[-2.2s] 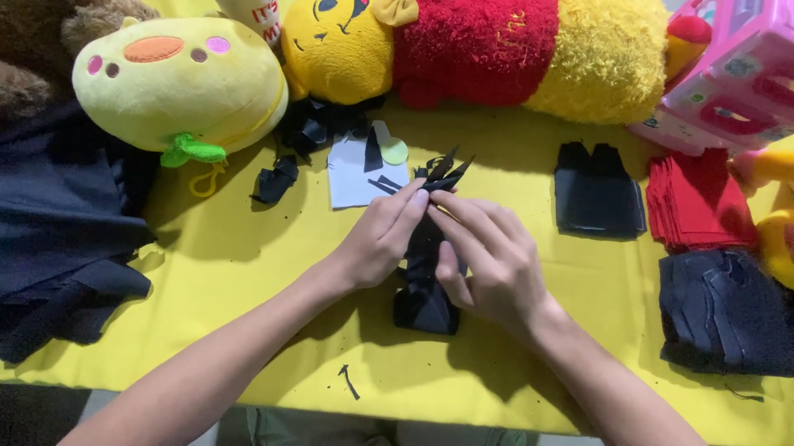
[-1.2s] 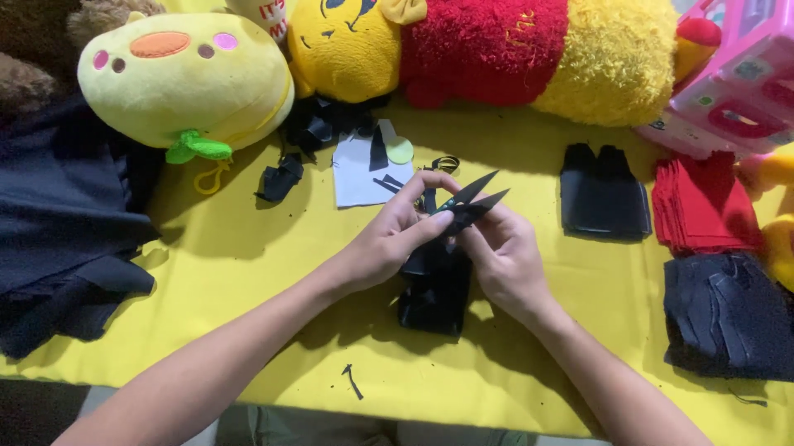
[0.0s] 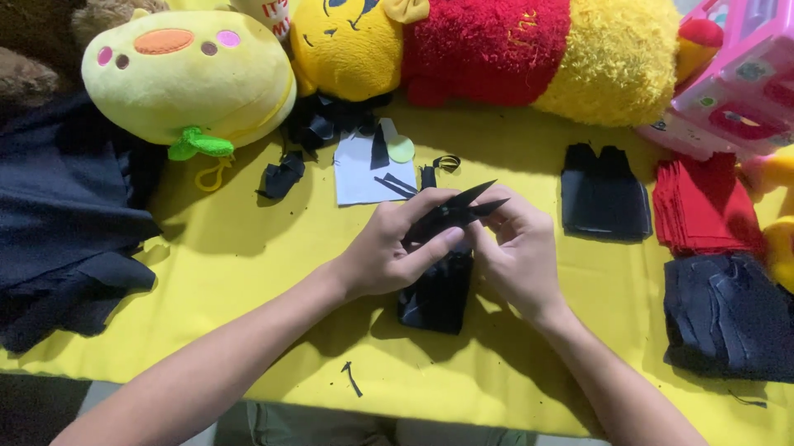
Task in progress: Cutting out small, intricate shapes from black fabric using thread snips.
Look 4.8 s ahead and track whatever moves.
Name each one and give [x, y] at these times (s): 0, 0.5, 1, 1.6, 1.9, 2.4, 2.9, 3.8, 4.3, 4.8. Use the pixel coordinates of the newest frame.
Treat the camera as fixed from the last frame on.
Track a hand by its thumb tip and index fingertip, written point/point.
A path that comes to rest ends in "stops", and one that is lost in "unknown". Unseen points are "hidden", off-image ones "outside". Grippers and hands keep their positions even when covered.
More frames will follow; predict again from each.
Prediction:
black thread snips: [447, 214] [440, 211] [439, 205] [441, 207] [444, 212] [431, 187] [437, 191] [442, 179] [436, 175] [450, 184]
narrow black fabric strip: [464, 221] [455, 218] [449, 215] [451, 218] [456, 219] [454, 201] [461, 207] [454, 192] [451, 181] [454, 178]
left hand: [454, 235]/[471, 198] [459, 233]/[469, 187] [451, 223]/[443, 201] [451, 226]/[446, 208] [451, 233]/[447, 211] [447, 203]/[452, 185] [451, 211]/[455, 195] [425, 181]/[451, 205] [423, 180]/[452, 163] [448, 211]/[460, 168]
right hand: [465, 217]/[460, 205] [456, 214]/[455, 216] [454, 218]/[451, 220] [454, 221]/[452, 227] [452, 219]/[450, 225] [465, 205]/[457, 208] [474, 206]/[467, 234] [459, 210]/[444, 215] [459, 213]/[455, 194] [457, 215]/[451, 197]

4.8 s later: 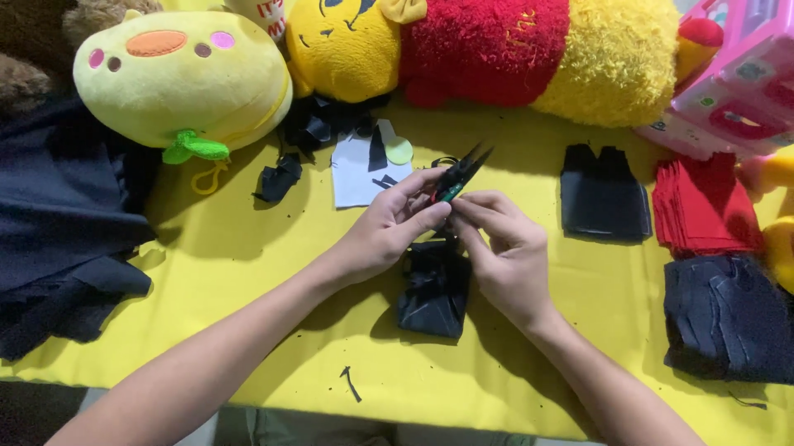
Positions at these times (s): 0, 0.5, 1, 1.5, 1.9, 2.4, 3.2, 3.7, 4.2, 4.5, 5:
black thread snips: [449, 187] [458, 195] [459, 196] [464, 195] [465, 197] [464, 197] [490, 188] [475, 194] [446, 211] [454, 193] [442, 185]
narrow black fabric strip: [453, 181] [457, 188] [457, 195] [458, 191] [455, 195] [448, 202] [465, 197] [450, 197] [434, 204] [463, 191] [454, 179]
left hand: [447, 214]/[459, 171] [449, 221]/[446, 186] [451, 222]/[448, 192] [444, 200]/[449, 196] [439, 197]/[445, 192] [435, 215]/[437, 209] [442, 191]/[455, 195] [436, 185]/[447, 184] [434, 193]/[435, 179] [446, 201]/[458, 181] [443, 195]/[451, 167]
right hand: [456, 218]/[450, 200] [462, 213]/[465, 209] [461, 210]/[455, 204] [468, 206]/[461, 202] [475, 203]/[469, 197] [477, 200]/[466, 194] [497, 190]/[478, 184] [485, 197]/[474, 189] [456, 219]/[452, 205] [467, 211]/[465, 190] [455, 216]/[446, 187]

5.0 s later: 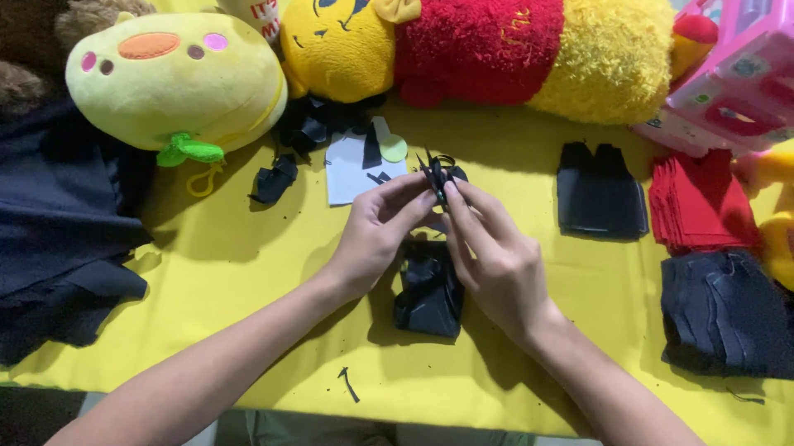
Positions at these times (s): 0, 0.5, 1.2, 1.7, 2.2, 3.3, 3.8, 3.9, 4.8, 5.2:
black thread snips: [438, 186] [425, 184] [423, 185] [419, 183] [435, 193] [425, 184] [427, 197] [429, 198] [416, 195] [413, 196]
narrow black fabric strip: [450, 180] [446, 179] [443, 186] [436, 190] [450, 195] [445, 197] [459, 210] [458, 212] [451, 199] [447, 194]
left hand: [439, 196]/[447, 168] [431, 184]/[435, 159] [425, 184]/[433, 156] [420, 171]/[434, 153] [442, 195]/[450, 167] [443, 189]/[452, 188] [453, 207]/[456, 196] [458, 211]/[458, 197] [447, 198]/[444, 190] [447, 197]/[444, 182]
right hand: [451, 216]/[442, 187] [472, 208]/[472, 187] [478, 207]/[463, 189] [474, 215]/[463, 207] [480, 209]/[476, 181] [463, 204]/[459, 190] [464, 199]/[477, 174] [463, 200]/[477, 180] [474, 200]/[465, 189] [465, 202]/[457, 187]

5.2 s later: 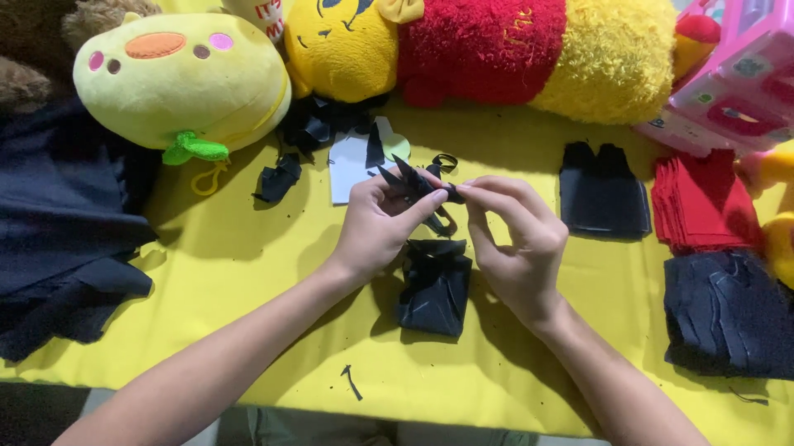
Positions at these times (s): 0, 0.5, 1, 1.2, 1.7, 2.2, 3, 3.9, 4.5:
black thread snips: [416, 195] [413, 192] [412, 192] [413, 193] [426, 202] [428, 208] [434, 210] [427, 203] [421, 199]
narrow black fabric strip: [449, 192] [451, 188] [448, 186] [448, 185] [456, 202] [452, 205] [463, 203] [449, 202] [452, 196]
left hand: [449, 195]/[446, 180] [441, 188]/[439, 178] [442, 186]/[439, 177] [440, 186]/[438, 176] [450, 203]/[452, 190] [445, 203]/[450, 194] [464, 224]/[459, 195] [449, 218]/[450, 187] [444, 214]/[442, 181]
right hand: [468, 200]/[459, 185] [457, 207]/[471, 189] [447, 214]/[454, 202] [429, 238]/[435, 223] [457, 217]/[444, 210] [452, 231]/[450, 228] [478, 194]/[469, 187] [459, 209]/[460, 186] [465, 205]/[465, 176]

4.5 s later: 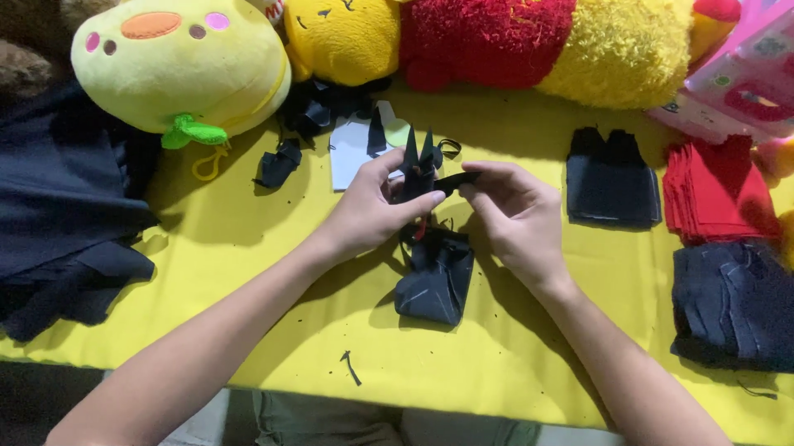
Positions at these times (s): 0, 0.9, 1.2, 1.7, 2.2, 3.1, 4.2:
black thread snips: [418, 183] [445, 181] [458, 180] [449, 181] [472, 169] [422, 247] [422, 247]
narrow black fabric strip: [452, 182] [451, 184] [454, 187] [450, 187] [439, 168] [481, 226] [455, 202]
left hand: [444, 200]/[441, 166] [451, 213]/[456, 175] [432, 195]/[438, 178] [440, 197]/[440, 183] [429, 175]/[436, 166] [455, 230]/[477, 225] [444, 211]/[447, 209]
right hand: [466, 191]/[466, 162] [459, 200]/[462, 184] [476, 188]/[472, 178] [466, 195]/[462, 183] [490, 183]/[479, 176] [459, 203]/[458, 196] [455, 221]/[454, 215]

